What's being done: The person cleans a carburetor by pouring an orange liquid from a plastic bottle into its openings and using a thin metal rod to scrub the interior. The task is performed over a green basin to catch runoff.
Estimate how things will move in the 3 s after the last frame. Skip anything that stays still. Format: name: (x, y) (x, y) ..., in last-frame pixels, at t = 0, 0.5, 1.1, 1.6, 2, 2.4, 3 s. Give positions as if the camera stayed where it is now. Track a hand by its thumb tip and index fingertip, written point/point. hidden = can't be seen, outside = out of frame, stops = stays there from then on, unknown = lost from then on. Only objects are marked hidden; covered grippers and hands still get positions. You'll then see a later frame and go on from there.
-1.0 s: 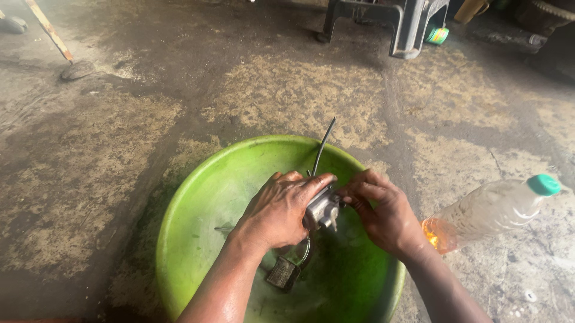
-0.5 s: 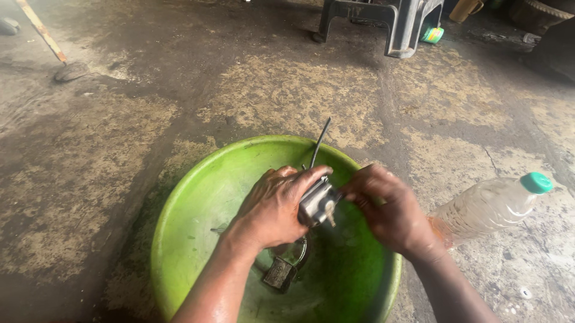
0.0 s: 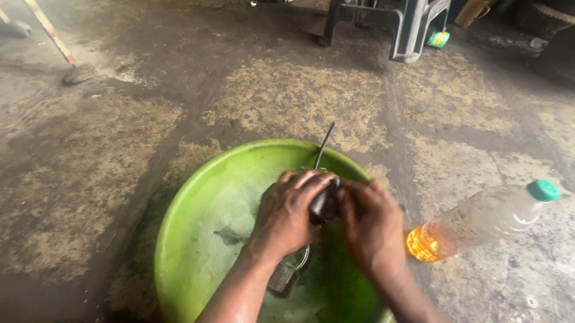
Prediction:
metal carburetor: (323, 201) (324, 204) (323, 197) (325, 202) (274, 169) (310, 228) (335, 238)
clear plastic bottle with teal cap: (481, 221) (481, 221) (481, 221) (481, 221) (481, 221) (535, 256) (548, 176)
small thin metal rod: hidden hidden hidden (331, 196) (342, 244) (333, 260) hidden
left hand: (319, 214)/(325, 175) (320, 227)/(325, 176) (317, 214)/(321, 170) (324, 218)/(334, 176) (291, 194)/(275, 146) (318, 251)/(309, 203) (342, 262)/(340, 222)
right hand: (342, 197)/(342, 189) (340, 193)/(342, 186) (339, 196)/(340, 189) (340, 204)/(341, 195) (347, 244)/(342, 240) (491, 256)/(486, 225) (468, 172)/(506, 163)

